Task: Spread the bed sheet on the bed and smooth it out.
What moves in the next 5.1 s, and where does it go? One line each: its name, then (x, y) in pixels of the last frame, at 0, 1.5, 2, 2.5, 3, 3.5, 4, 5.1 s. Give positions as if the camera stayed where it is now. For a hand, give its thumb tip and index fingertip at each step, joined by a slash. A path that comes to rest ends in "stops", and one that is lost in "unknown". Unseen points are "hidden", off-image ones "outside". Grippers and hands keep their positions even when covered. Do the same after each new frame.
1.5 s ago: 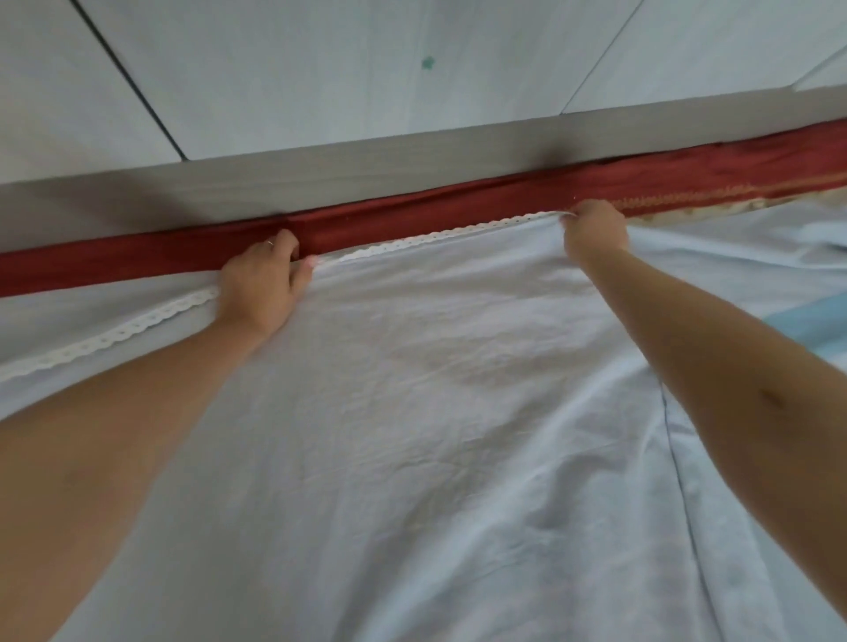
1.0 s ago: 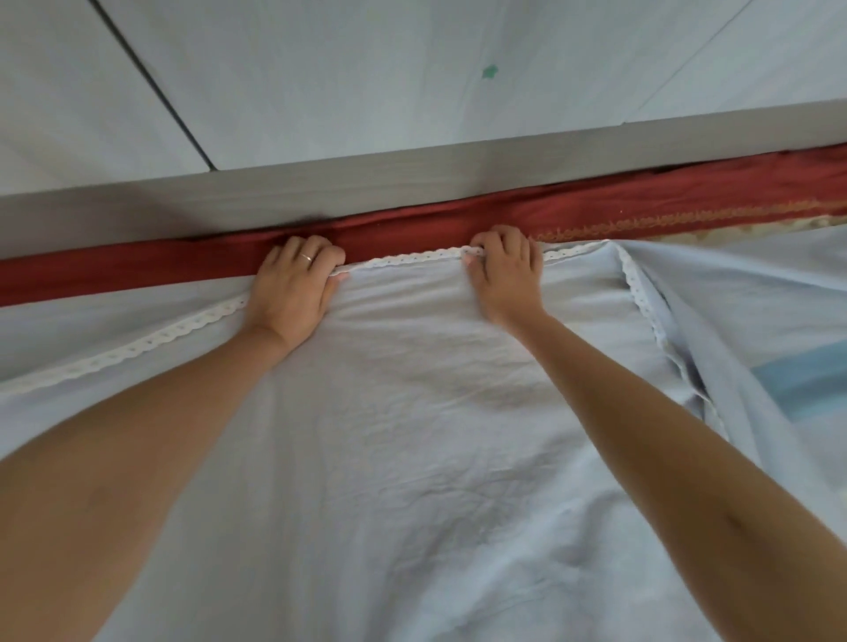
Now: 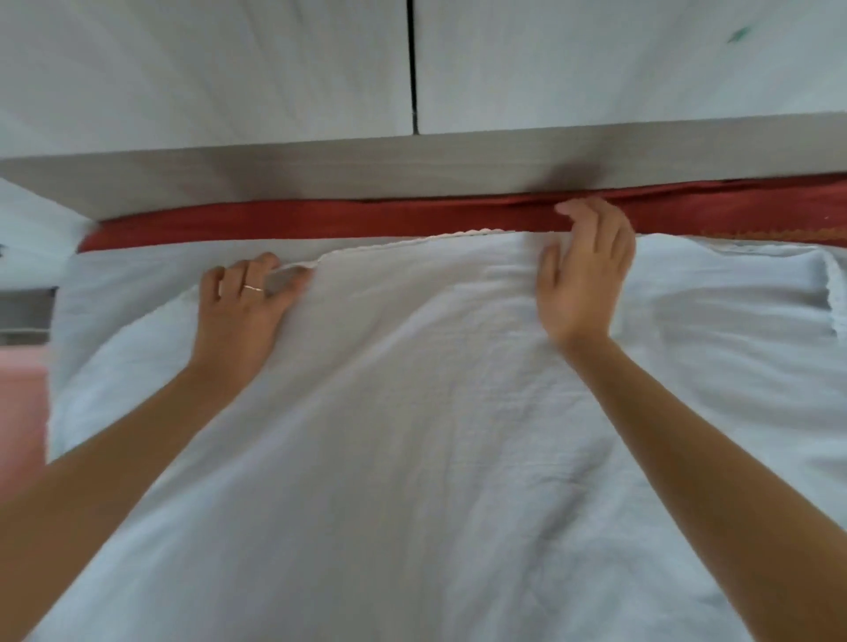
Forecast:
pale blue striped bed sheet: (450, 457) (658, 607) outside outside (833, 551) (846, 534) outside (795, 510)
left hand: (266, 295)/(299, 262) (540, 491)/(483, 406) (817, 475)/(684, 329) (793, 471)/(653, 346) (814, 470)/(660, 351) (812, 467)/(678, 332) (812, 468)/(685, 326) (802, 462)/(678, 327)
right hand: (556, 237)/(564, 208) (683, 518)/(700, 467) outside outside (817, 312)/(801, 294) (825, 324)/(801, 312) (827, 275)/(845, 277) (786, 220)/(765, 213)

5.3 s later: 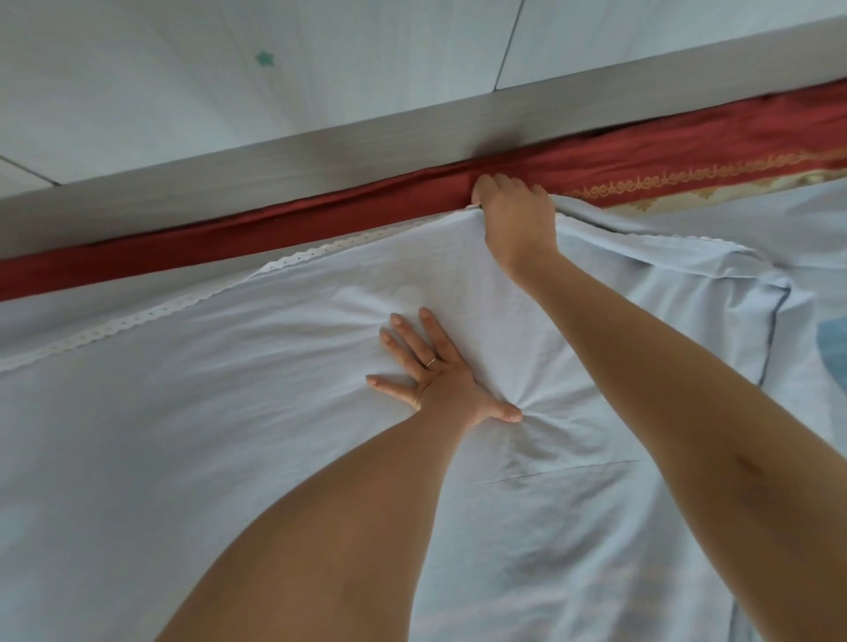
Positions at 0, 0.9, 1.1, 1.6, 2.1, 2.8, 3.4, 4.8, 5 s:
pale blue striped bed sheet: (529, 457) (339, 491) (279, 494) (169, 526) (298, 538) outside outside outside outside
left hand: (525, 416)/(410, 314) (288, 352)/(267, 298) (177, 309)/(156, 258) (29, 401)/outside (212, 497)/(192, 425) outside/(452, 487) outside/(456, 519) outside outside
right hand: (504, 202)/(486, 190) (386, 287)/(403, 238) (307, 307)/(327, 247) (118, 388)/(158, 290) (359, 525)/(362, 467) outside outside outside outside

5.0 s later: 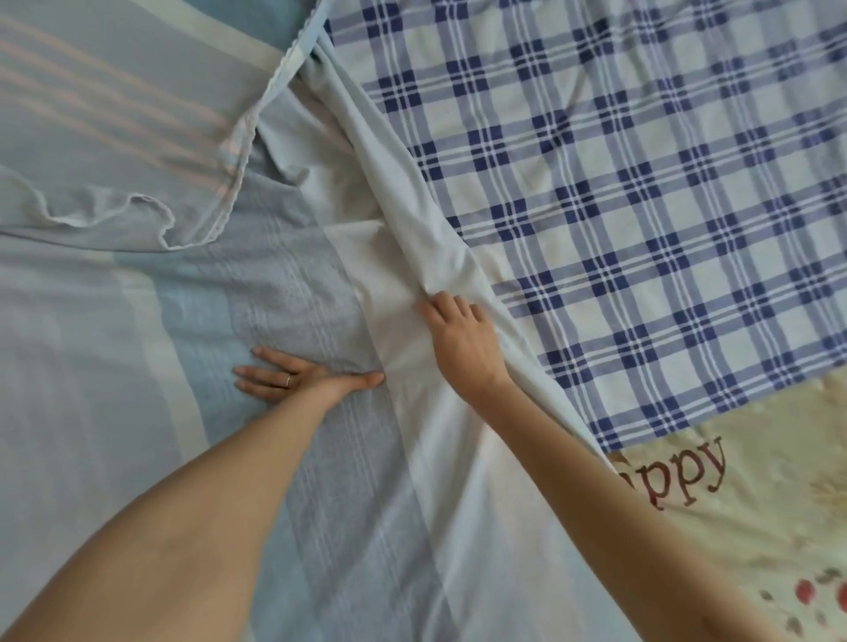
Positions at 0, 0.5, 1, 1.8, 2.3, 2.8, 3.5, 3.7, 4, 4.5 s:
pale blue striped bed sheet: (318, 331) (295, 334) (320, 333) (328, 331) (320, 346) (378, 412) (385, 389) (395, 421) (420, 404) (452, 486)
left hand: (392, 369)/(253, 348) (392, 371)/(253, 347) (392, 371)/(255, 348) (391, 370)/(254, 347) (385, 363)/(255, 352) (380, 313)/(352, 261) (416, 308)/(414, 275) (508, 389)/(541, 353) (562, 278)/(571, 228) (542, 380)/(521, 299)
right hand: (451, 335)/(428, 311) (465, 299)/(470, 289) (552, 249)/(560, 253) (574, 235)/(560, 245) (544, 436)/(566, 411) (574, 402)/(614, 386) (574, 396)/(618, 384) (540, 385)/(563, 350) (538, 382)/(561, 348) (607, 508)/(635, 474)

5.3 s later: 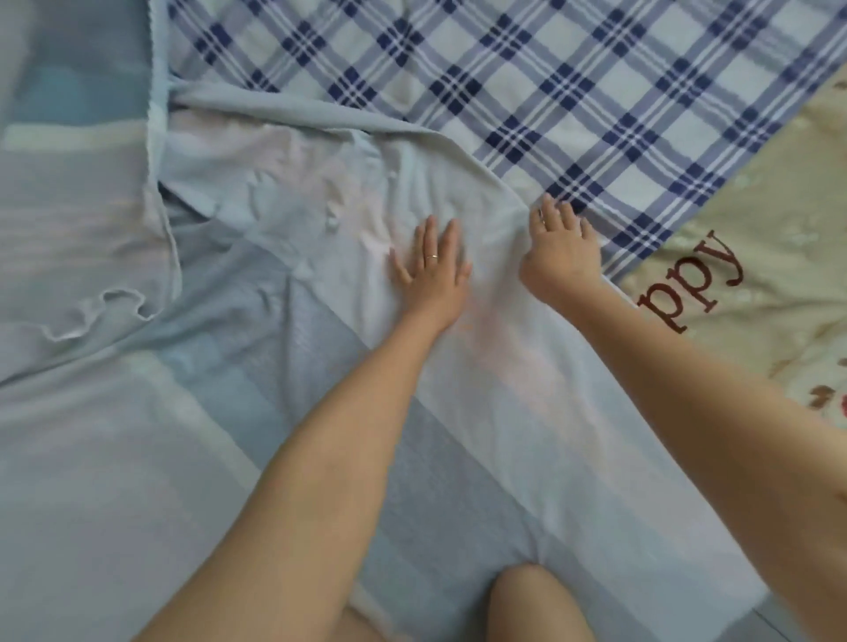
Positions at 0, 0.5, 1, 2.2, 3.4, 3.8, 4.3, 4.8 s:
pale blue striped bed sheet: (304, 377) (220, 374) (54, 365) (14, 399) outside outside outside outside
left hand: (465, 267)/(448, 228) (163, 380)/(107, 358) outside outside outside outside outside outside
right hand: (533, 245)/(539, 199) (260, 370)/(246, 319) (62, 285)/(32, 249) (7, 336)/(13, 273) outside outside outside outside

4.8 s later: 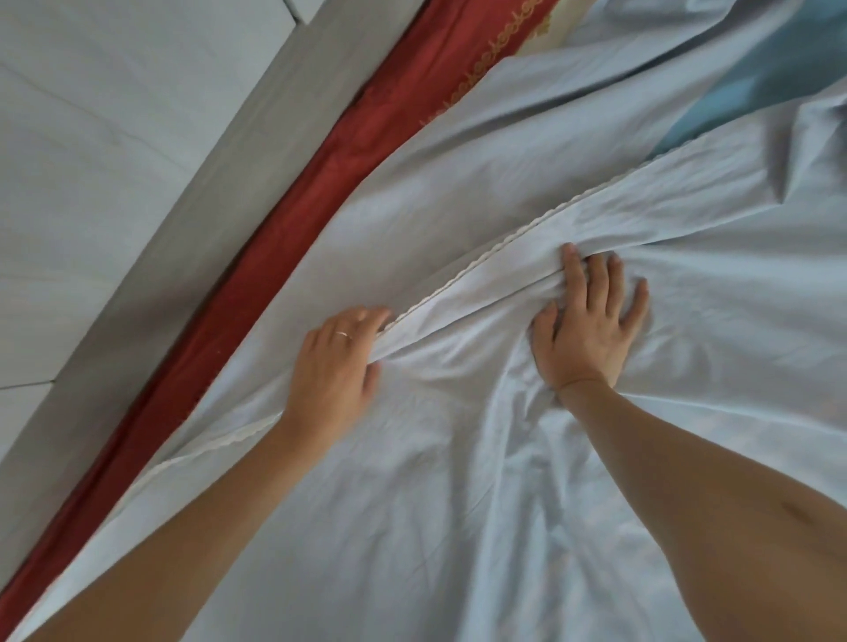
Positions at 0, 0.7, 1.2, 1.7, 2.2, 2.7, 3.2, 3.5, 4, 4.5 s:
pale blue striped bed sheet: (490, 384) (481, 409) (470, 438) (423, 454) (418, 435) (426, 466) (521, 465) (589, 449) (557, 462) (577, 553)
left hand: (368, 364)/(382, 314) (314, 304)/(304, 306) (286, 318)/(273, 309) (202, 373)/(202, 377) (201, 375)/(204, 377) (204, 373)/(206, 371) (403, 424)/(287, 377) (418, 441)/(293, 378) (423, 451)/(295, 378) (419, 444)/(297, 387)
right hand: (553, 306)/(579, 246) (563, 305)/(572, 249) (399, 287)/(406, 239) (348, 231)/(375, 218) (352, 207)/(361, 181) (317, 241)/(309, 186) (547, 345)/(545, 286) (451, 432)/(466, 365) (529, 346)/(570, 273) (403, 617)/(408, 562)

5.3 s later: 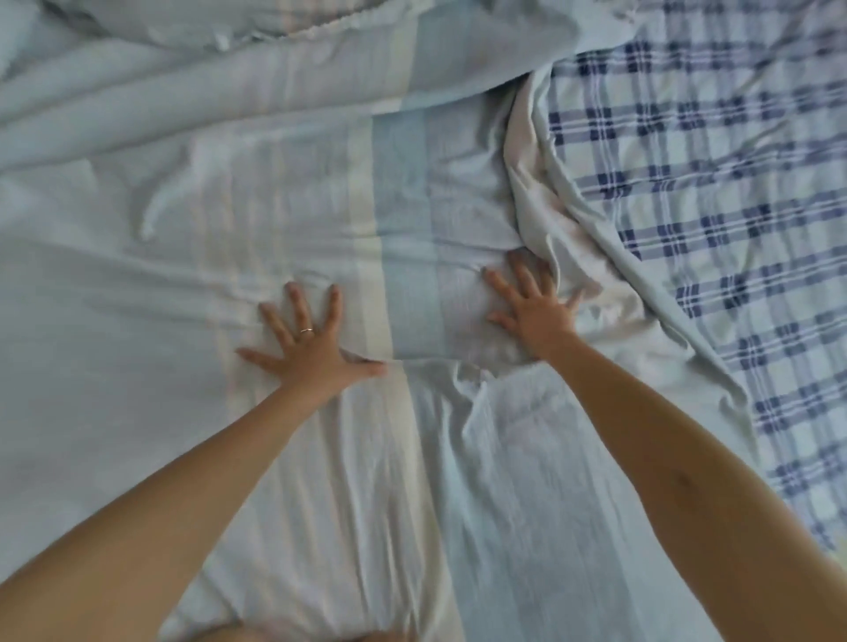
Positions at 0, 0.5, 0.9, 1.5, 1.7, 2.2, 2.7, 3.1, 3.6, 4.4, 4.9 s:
pale blue striped bed sheet: (384, 318) (412, 283) (418, 250) (418, 179) (418, 159) (449, 153) (467, 167) (471, 162) (504, 167) (519, 180) (548, 210)
left hand: (393, 366)/(334, 283) (333, 230)/(335, 212) (338, 187)/(336, 188) (347, 185)/(334, 186) (352, 180)/(336, 181) (456, 113)/(425, 70) (445, 121)/(428, 81) (532, 133)/(512, 107) (554, 53)/(533, 61) (595, 106)/(601, 115) (622, 115)/(649, 103)
right hand: (489, 310)/(497, 264) (542, 237)/(554, 211) (562, 184)/(556, 175) (545, 180)/(564, 172) (546, 172)/(565, 166) (542, 176)/(560, 171) (610, 191)/(618, 169) (618, 212)/(616, 208) (668, 200)/(658, 202) (702, 220)/(689, 219) (674, 236)/(692, 236)

